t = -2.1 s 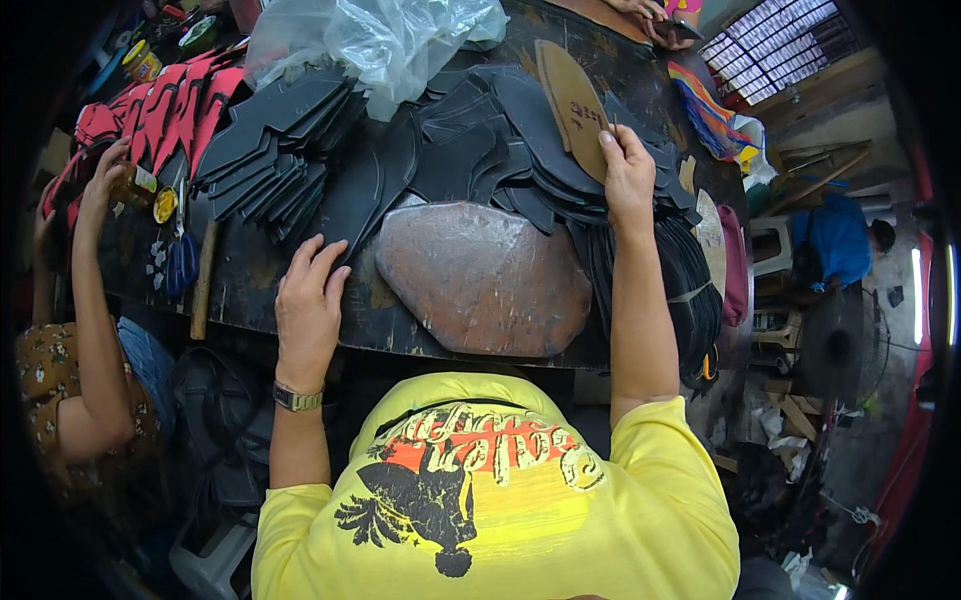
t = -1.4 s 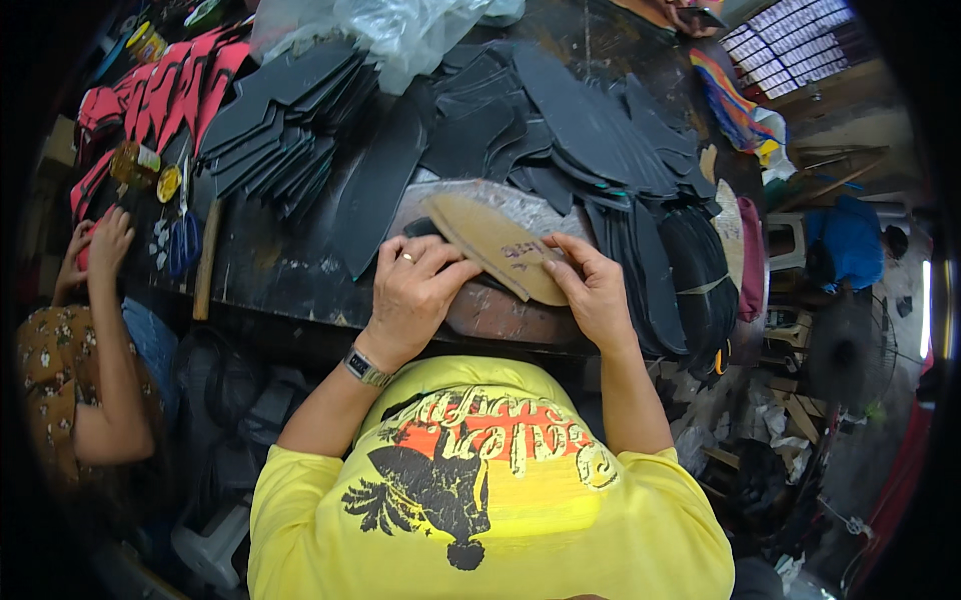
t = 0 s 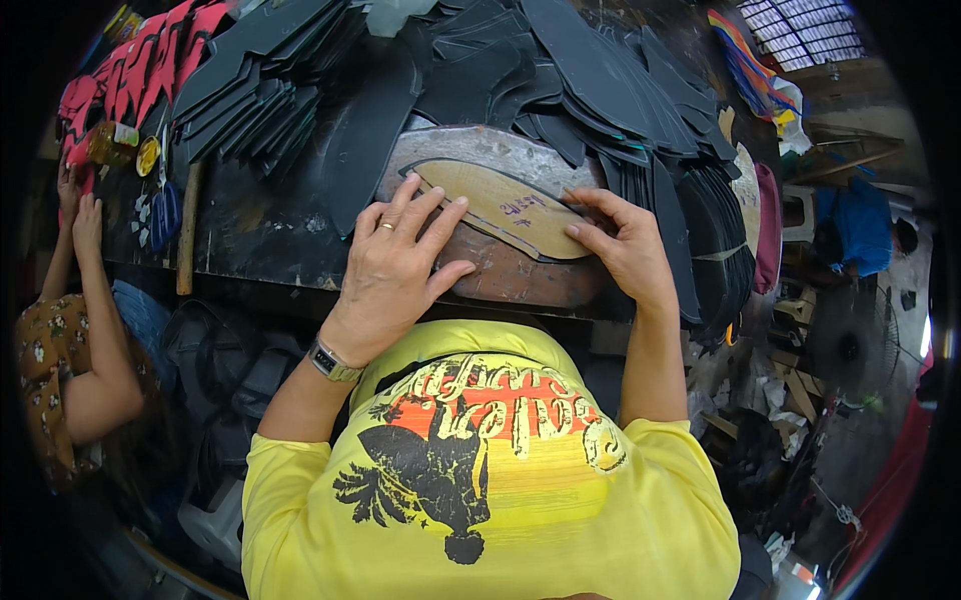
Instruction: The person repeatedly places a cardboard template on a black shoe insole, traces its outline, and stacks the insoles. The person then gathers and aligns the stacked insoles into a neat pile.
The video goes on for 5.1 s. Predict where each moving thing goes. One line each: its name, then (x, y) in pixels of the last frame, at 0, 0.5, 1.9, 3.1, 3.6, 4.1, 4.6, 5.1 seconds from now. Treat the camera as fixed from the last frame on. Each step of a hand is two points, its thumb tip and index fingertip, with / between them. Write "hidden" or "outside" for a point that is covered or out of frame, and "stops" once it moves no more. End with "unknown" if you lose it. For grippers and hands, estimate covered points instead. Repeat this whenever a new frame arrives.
brown cardboard template: (503, 208) (498, 206) (504, 210) (651, 125) (548, 157) (529, 174) (475, 221) (452, 310)
black shoe insole: (499, 214) (495, 212) (505, 215) (524, 203) (524, 203) (524, 203) (524, 203) (506, 202)
thin marking pen: hidden hidden (599, 220) (704, 211) (661, 204) (636, 204) (614, 212) (591, 221)
left hand: (461, 269)/(465, 204) (472, 315)/(503, 242) (473, 312)/(515, 243) (454, 327)/(480, 251) (454, 322)/(480, 247) (458, 319)/(479, 247) (473, 316)/(464, 250) (453, 316)/(446, 303)
right hand: (569, 228)/(567, 202) (567, 226)/(568, 202) (590, 236)/(595, 226) (684, 215)/(690, 209) (637, 215)/(644, 209) (612, 215)/(620, 208) (564, 260)/(567, 247) (554, 259)/(565, 238)

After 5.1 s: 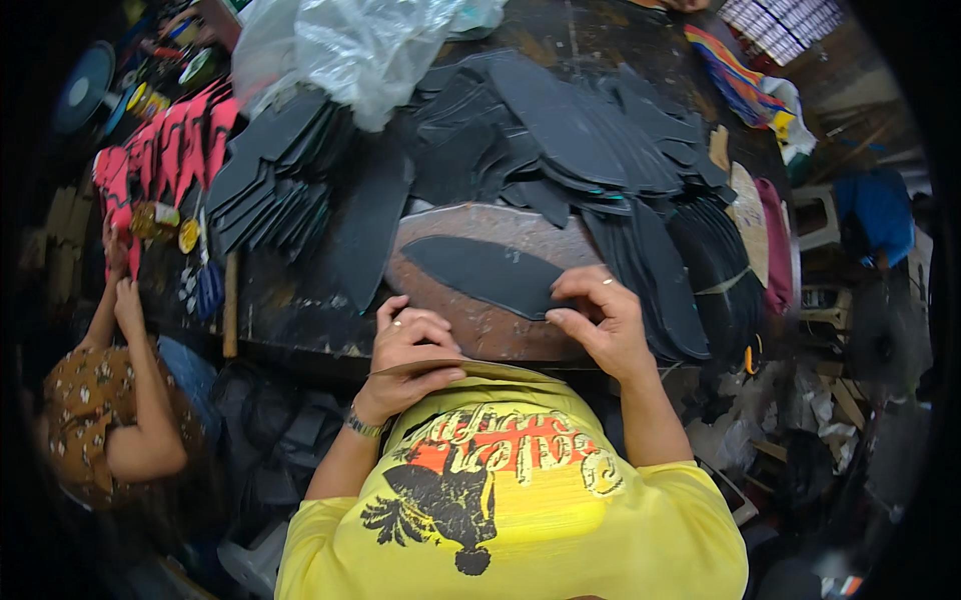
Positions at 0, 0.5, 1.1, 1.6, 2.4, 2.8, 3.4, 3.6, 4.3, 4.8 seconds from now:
brown cardboard template: (463, 369) (472, 367) (460, 354) (486, 335) (511, 271) (508, 273) (534, 263) (663, 214) (510, 297) (504, 293)
black shoe insole: (486, 274) (489, 273) (705, 240) (680, 267) stops
black shoe insole: (371, 222) (371, 222) (371, 222) (371, 222) (371, 222) (371, 222) (387, 195) (447, 224) (499, 307) (493, 301)
thin marking pen: (586, 275) (564, 287) hidden hidden hidden hidden hidden hidden hidden hidden
left hand: (464, 374)/(457, 363) (471, 372)/(468, 360) (448, 354)/(442, 344) (480, 342)/(475, 318) (384, 248)/(359, 215) (373, 240)/(357, 213) (355, 250)/(352, 241) (404, 301)/(408, 294) (466, 348)/(472, 321) (473, 347)/(478, 312)
right hand: (552, 316)/(560, 295) (558, 293)/(565, 271) (754, 283)/(753, 268) (552, 361)/(547, 330) (556, 304)/(562, 270) (553, 305)/(559, 274) (586, 294)/(582, 270) (655, 280)/(656, 256) (581, 299)/(578, 267) (567, 306)/(565, 277)

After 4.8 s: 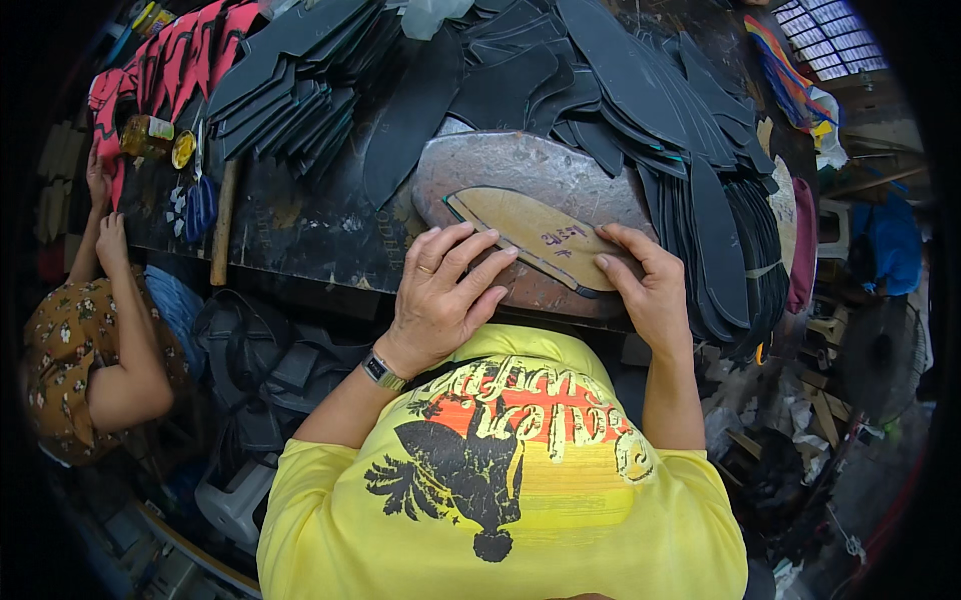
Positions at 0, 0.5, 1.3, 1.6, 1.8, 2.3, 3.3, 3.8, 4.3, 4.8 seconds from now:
brown cardboard template: (538, 237) (538, 236) (541, 236) (542, 235) (542, 234) (541, 211) (616, 142) (537, 208) stops
black shoe insole: (532, 243) (532, 242) (537, 242) (539, 240) (538, 240) (542, 223) (561, 222) (539, 221) (529, 218) (531, 217)
thin marking pen: hidden hidden hidden hidden hidden (623, 209) (689, 197) (611, 203) (598, 202) hidden
left hand: (496, 291)/(510, 253) (495, 290)/(511, 252) (506, 316)/(531, 268) (503, 315)/(532, 266) (502, 317)/(532, 271) (509, 311)/(537, 249) (552, 251)/(572, 201) (493, 227)/(486, 180) (452, 216)/(450, 185) (452, 213)/(454, 187)
right hand: (602, 261)/(604, 231) (604, 261)/(607, 231) (611, 261)/(614, 234) (613, 257)/(617, 231) (612, 258)/(616, 232) (609, 235)/(615, 210) (674, 200)/(680, 180) (604, 229)/(609, 205) (593, 227)/(600, 198) (593, 229)/(599, 199)

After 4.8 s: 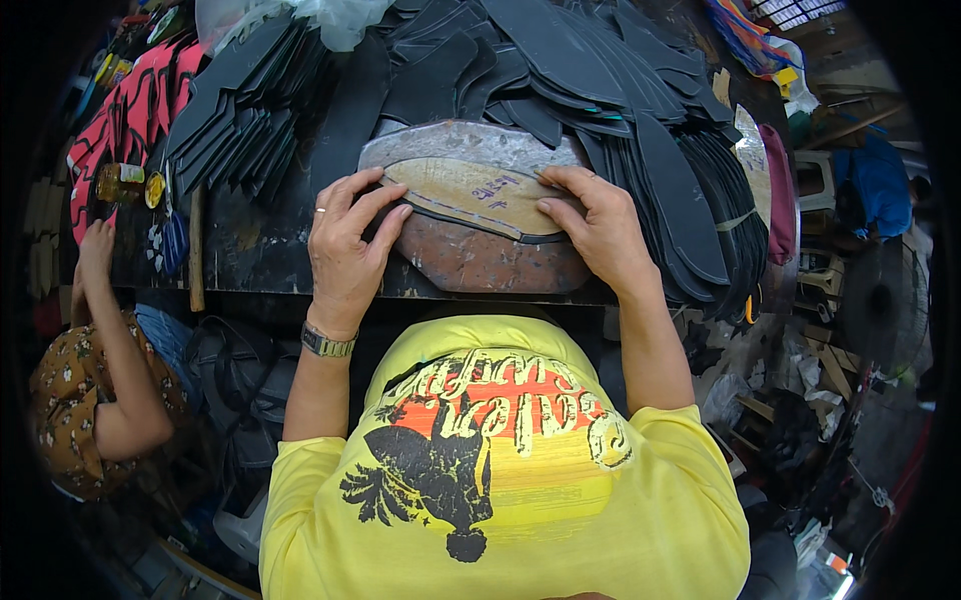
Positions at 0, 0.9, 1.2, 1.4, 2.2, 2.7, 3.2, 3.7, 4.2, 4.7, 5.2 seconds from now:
thin marking pen: hidden hidden hidden hidden hidden (572, 197) (573, 193) (583, 200) (588, 202) (634, 185) (554, 230)
left hand: (400, 211)/(397, 185) (484, 295)/(483, 236) (483, 293)/(482, 231) (484, 295)/(484, 232) (489, 307)/(508, 235) (484, 309)/(505, 242) (483, 305)/(506, 237) stops
right hand: (545, 205)/(547, 174) (550, 205)/(549, 174) (550, 204)/(549, 174) (549, 205)/(548, 175) (563, 207)/(562, 181) (573, 213)/(573, 196) (574, 212)/(576, 196) (587, 230)/(581, 201) (586, 228)/(584, 203) (612, 183)/(591, 183) (533, 227)/(533, 223)

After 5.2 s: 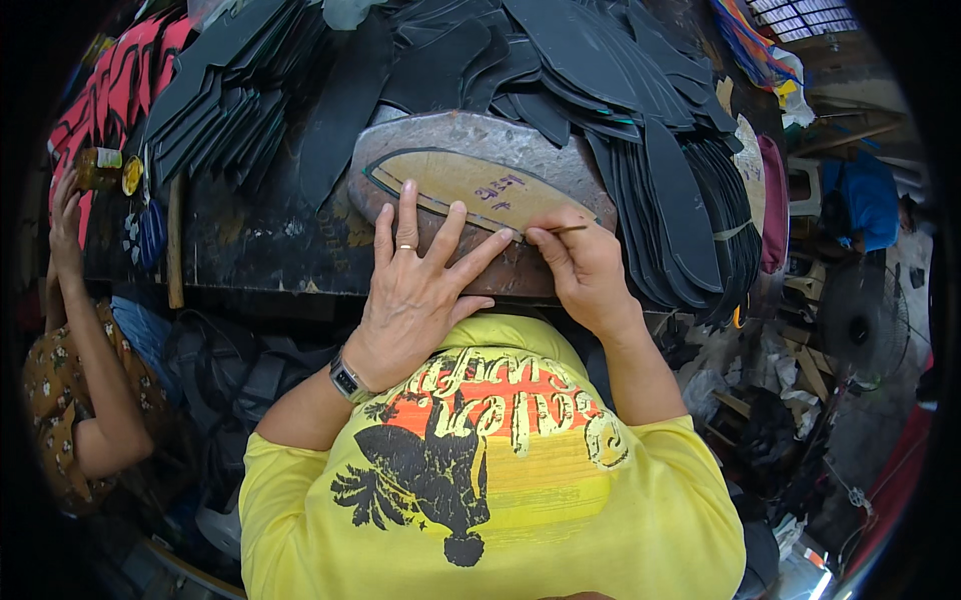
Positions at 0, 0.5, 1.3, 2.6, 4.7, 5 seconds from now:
thin marking pen: (556, 231) (552, 205) (523, 196) (507, 183) (423, 140) (451, 130)
left hand: (480, 303)/(511, 236) (484, 301)/(512, 233) (489, 300)/(508, 234) (435, 292)/(432, 212) (445, 296)/(445, 214) (449, 290)/(449, 204)
right hand: (535, 227)/(534, 223) (521, 215)/(519, 211) (502, 195)/(495, 197) (483, 193)/(475, 196) (397, 152)/(393, 154) (425, 137)/(422, 137)

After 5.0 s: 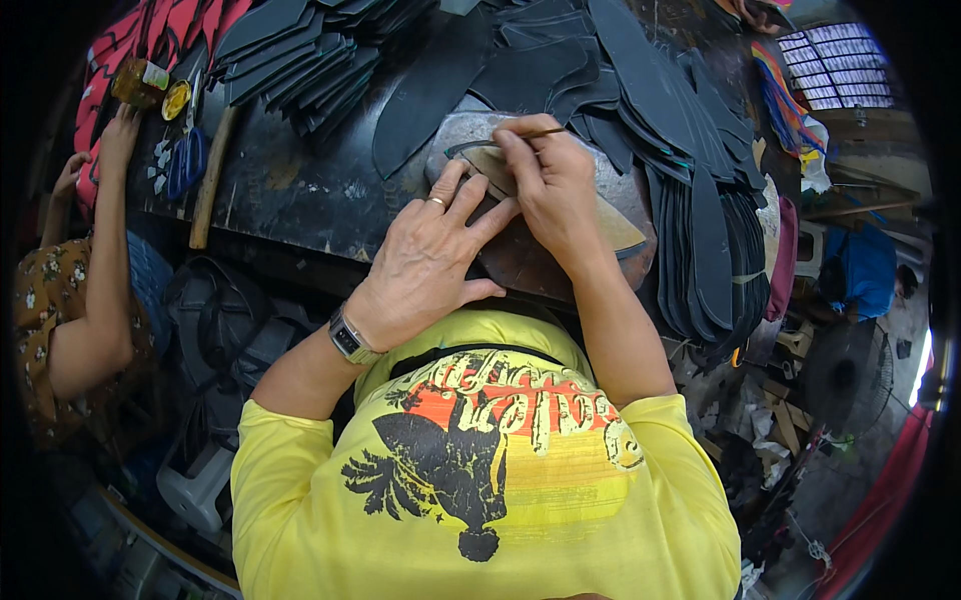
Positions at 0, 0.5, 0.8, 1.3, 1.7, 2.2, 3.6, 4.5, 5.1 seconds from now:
brown cardboard template: (548, 198) (550, 202) (652, 87) (670, 76) (748, 165) (536, 207) stops
black shoe insole: (547, 201) (559, 204) (660, 99) (674, 85) stops
black shoe insole: (428, 93) (428, 93) (428, 93) (427, 80) (452, 137) (536, 214) stops
thin marking pen: (532, 135) (619, 216) (661, 187) (725, 142) (768, 240) (608, 220) (598, 232) (602, 231) (594, 239)
left hand: (492, 285)/(515, 203) (489, 277)/(506, 195) (422, 153)/(414, 115) (409, 132)/(396, 64) (362, 169)/(364, 124) (451, 189)/(455, 157) (496, 251)/(509, 196) (491, 309)/(542, 230) (482, 306)/(548, 246)
right hand: (507, 135)/(501, 134) (597, 241)/(621, 214) (677, 160)/(680, 149) (705, 139)/(700, 125) (743, 235)/(749, 213) (600, 230)/(601, 200) (598, 251)/(604, 225) stops

